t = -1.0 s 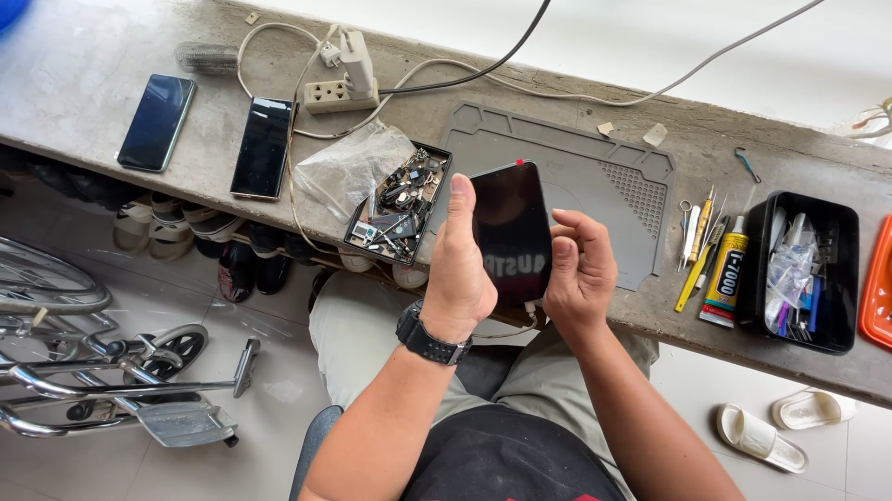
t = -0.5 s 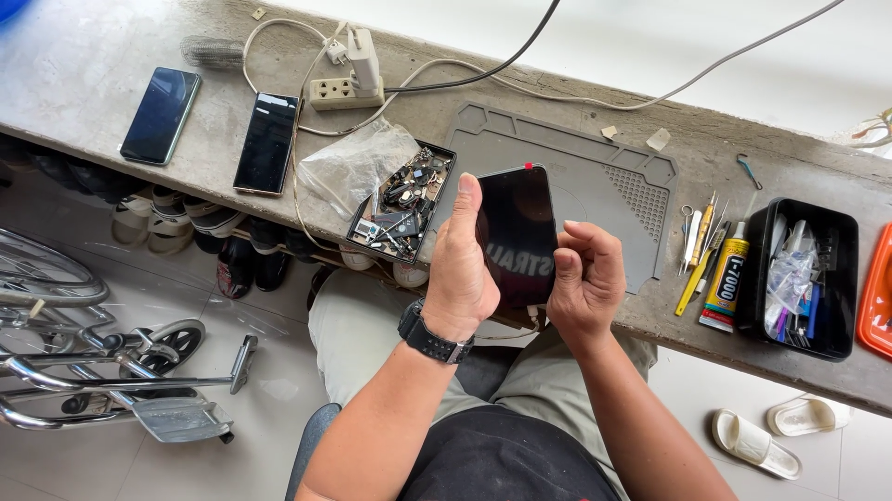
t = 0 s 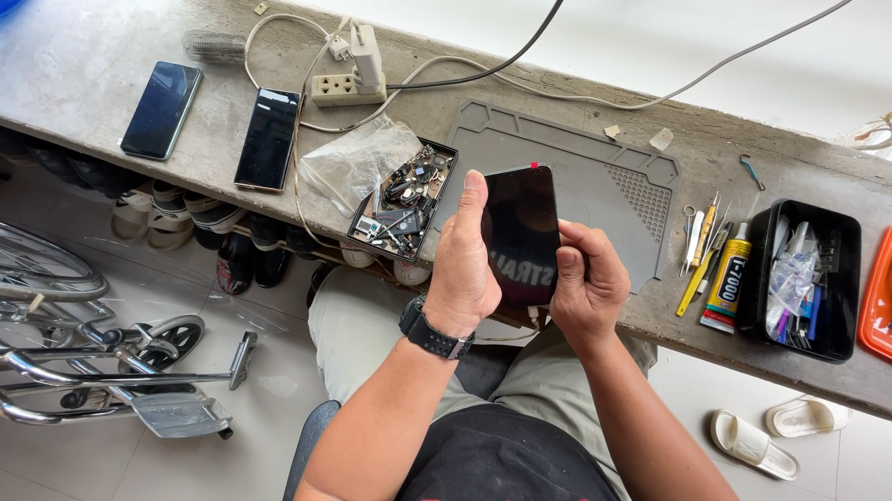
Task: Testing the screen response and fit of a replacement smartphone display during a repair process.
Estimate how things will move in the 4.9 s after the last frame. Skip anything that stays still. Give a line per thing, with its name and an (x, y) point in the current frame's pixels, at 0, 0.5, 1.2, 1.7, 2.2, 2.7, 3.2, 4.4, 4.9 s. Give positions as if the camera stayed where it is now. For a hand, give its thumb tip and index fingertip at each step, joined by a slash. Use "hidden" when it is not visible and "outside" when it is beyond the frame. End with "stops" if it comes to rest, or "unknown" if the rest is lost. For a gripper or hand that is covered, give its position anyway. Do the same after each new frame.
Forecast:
smartphone with black replacement display and red tab: (521, 235) (523, 236) (510, 242) (497, 242) (495, 234) (492, 228) (496, 231) (496, 220) (495, 221)
left hand: (464, 186)/(493, 184) (474, 187)/(499, 183) (480, 182)/(507, 185) (453, 184)/(480, 196) (456, 177)/(479, 179) (452, 169)/(476, 173) (451, 174)/(474, 174) (441, 169)/(470, 165) (437, 168)/(466, 162)
right hand: (570, 248)/(567, 226) (571, 247)/(569, 224) (548, 265)/(548, 226) (533, 246)/(518, 178) (571, 262)/(518, 247) (576, 262)/(527, 224) (532, 242)/(511, 165) (538, 249)/(550, 214) (536, 250)/(542, 220)

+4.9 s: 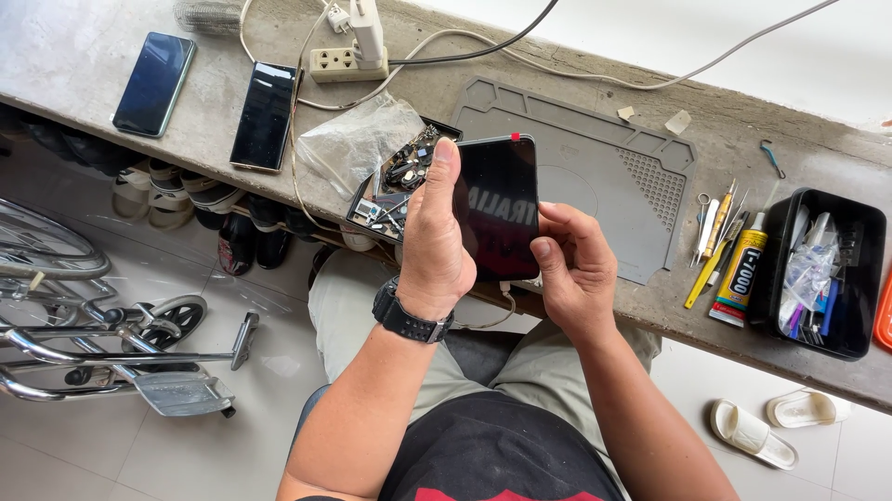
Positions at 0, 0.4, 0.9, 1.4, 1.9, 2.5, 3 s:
left hand: (439, 151)/(470, 146) (442, 150)/(474, 144) (439, 151)/(469, 149) (435, 147)/(465, 148) (448, 142)/(486, 150) (444, 139)/(476, 145) (447, 141)/(488, 148)
right hand: (541, 240)/(549, 208) (542, 240)/(547, 207) (539, 243)/(549, 205) (532, 243)/(548, 199) (534, 225)/(521, 153) (576, 244)/(519, 212) (557, 240)/(517, 173)

